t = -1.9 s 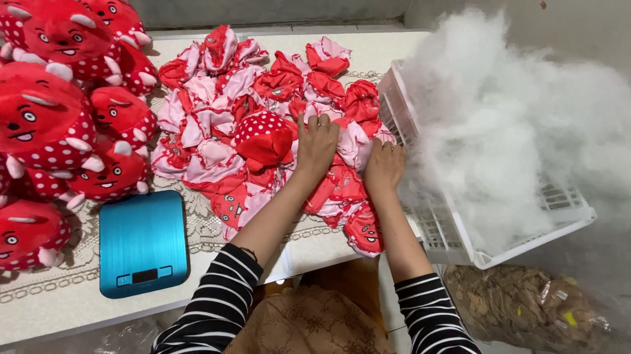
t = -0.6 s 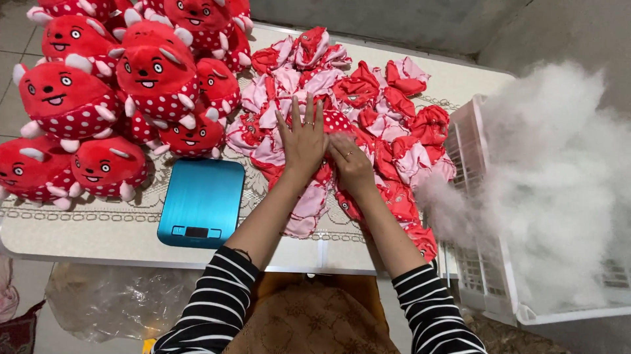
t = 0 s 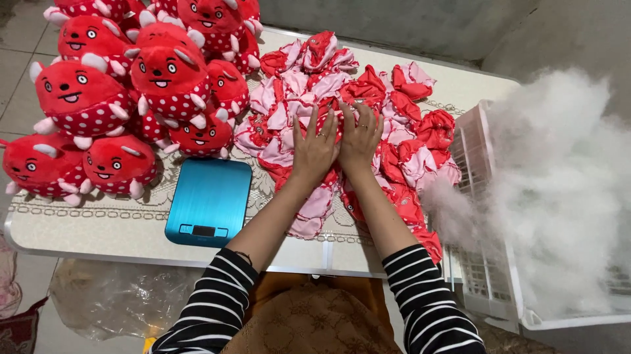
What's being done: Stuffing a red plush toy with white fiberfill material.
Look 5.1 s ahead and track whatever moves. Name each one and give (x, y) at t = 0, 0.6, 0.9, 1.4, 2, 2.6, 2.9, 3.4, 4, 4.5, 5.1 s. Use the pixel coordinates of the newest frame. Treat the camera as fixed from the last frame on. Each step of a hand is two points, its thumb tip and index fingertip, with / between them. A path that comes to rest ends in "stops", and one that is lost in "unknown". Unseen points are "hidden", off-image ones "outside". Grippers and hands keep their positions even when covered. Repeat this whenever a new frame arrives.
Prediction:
left hand: (336, 140)/(338, 117) (330, 135)/(326, 105) (331, 140)/(329, 115) (320, 165)/(326, 118) (334, 155)/(337, 128) (328, 142)/(331, 124) (326, 149)/(329, 131) (324, 143)/(327, 121) (332, 148)/(340, 131) (338, 150)/(345, 138) (337, 147)/(343, 132)
right hand: (347, 126)/(342, 103) (334, 150)/(332, 145) (332, 129)/(340, 107) (339, 146)/(345, 109) (343, 136)/(339, 107) (342, 152)/(329, 116) (335, 136)/(333, 116) (342, 144)/(334, 113) (339, 134)/(343, 114) (347, 134)/(355, 128) (349, 146)/(345, 140)

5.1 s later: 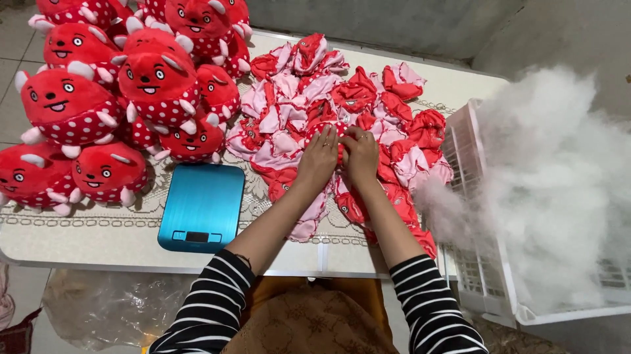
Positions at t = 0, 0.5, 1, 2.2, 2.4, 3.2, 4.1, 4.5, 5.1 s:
clump of white fiberfill: (445, 208) (445, 208) (445, 208) (445, 208) (445, 208) (445, 208) (471, 190) (472, 188) (487, 196)
left hand: (333, 150)/(338, 135) (335, 148)/(338, 135) (334, 153)/(340, 140) (320, 142)/(325, 134) (317, 147)/(319, 148) (318, 147)/(322, 148) (442, 188)/(452, 168) (438, 170)/(437, 165) (455, 208)/(489, 178)
right hand: (344, 148)/(340, 143) (346, 149)/(343, 138) (346, 134)/(335, 120) (334, 150)/(327, 134) (333, 151)/(331, 128) (336, 154)/(336, 149) (451, 181)/(455, 166) (436, 191)/(442, 171) (487, 202)/(497, 180)

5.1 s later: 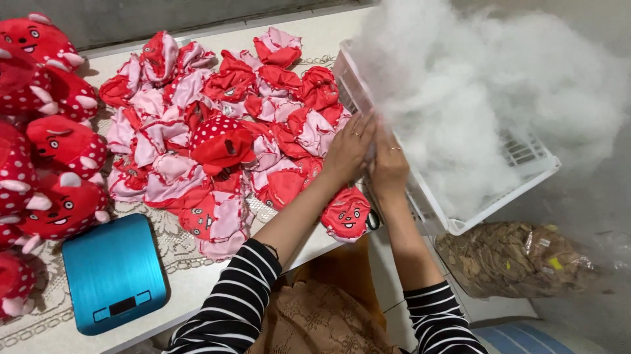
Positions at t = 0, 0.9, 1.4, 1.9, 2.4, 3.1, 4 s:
clump of white fiberfill: (375, 143) (379, 141) (376, 139) (365, 136) (349, 133) (294, 123) (268, 122)
left hand: (364, 160)/(375, 121) (377, 131)/(384, 125) (369, 141)/(387, 118) (359, 126)/(361, 124) (350, 125)/(354, 113) (294, 123)/(301, 106) (259, 130)/(260, 125)
right hand: (380, 146)/(378, 123) (381, 148)/(379, 141) (381, 118)/(383, 113) (383, 122)/(378, 115) (357, 162)/(356, 106) (308, 148)/(303, 104) (270, 161)/(257, 108)

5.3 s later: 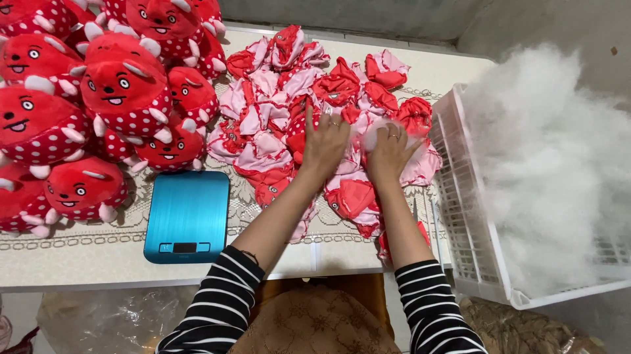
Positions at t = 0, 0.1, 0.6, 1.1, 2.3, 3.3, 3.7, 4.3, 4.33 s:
red polka-dot plush toy being stuffed: (304, 136) (303, 133) (309, 136) (313, 138) (306, 132) (308, 128) (311, 126) (316, 131) (316, 131)
clump of white fiberfill: (388, 138) (389, 138) (384, 151) stops
left hand: (342, 128)/(342, 129) (336, 121)/(335, 122) (350, 140)/(337, 123) (311, 151)/(306, 115) (296, 134)/(291, 109) (296, 130)/(289, 107) (310, 139)/(304, 117) (303, 142)/(308, 119) (303, 143)/(307, 120)
right hand: (380, 143)/(377, 132) (380, 145)/(379, 133) (336, 145)/(340, 99) (335, 137)/(326, 130) (307, 144)/(302, 121) (304, 150)/(300, 130) (311, 124)/(314, 112) (316, 144)/(312, 108) (315, 144)/(312, 108)

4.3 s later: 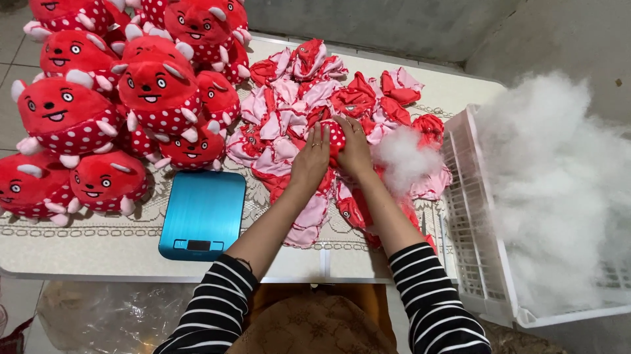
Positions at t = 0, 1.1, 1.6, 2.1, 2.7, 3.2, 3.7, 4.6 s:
left hand: (321, 149)/(328, 127) (326, 158)/(324, 138) (324, 160)/(329, 144) (318, 156)/(321, 138) (321, 157)/(326, 140) stops
right hand: (333, 150)/(334, 116) (338, 149)/(336, 122) (327, 136)/(324, 129) (323, 148)/(322, 132) (326, 144)/(325, 130) (326, 149)/(327, 128) (322, 151)/(324, 124) (336, 143)/(335, 143)

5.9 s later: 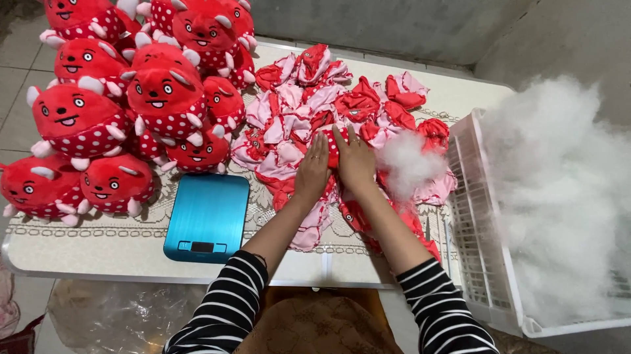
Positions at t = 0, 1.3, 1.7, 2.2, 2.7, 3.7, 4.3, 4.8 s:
clump of white fiberfill: (408, 164) (408, 164) (415, 155) (413, 155) (409, 150) (410, 155) (415, 157) (419, 161)
left hand: (326, 166)/(327, 137) (328, 172)/(345, 143) (384, 162)/(406, 132) (384, 151)/(391, 138) (381, 141)/(386, 127) (377, 142)/(375, 144) (364, 129)/(360, 125) (355, 130)/(347, 126)
right hand: (344, 157)/(335, 128) (338, 170)/(334, 147) (392, 163)/(401, 139) (394, 152)/(396, 147) (385, 135)/(392, 118) (395, 147)/(393, 148) (399, 150)/(402, 153) (368, 146)/(393, 121)

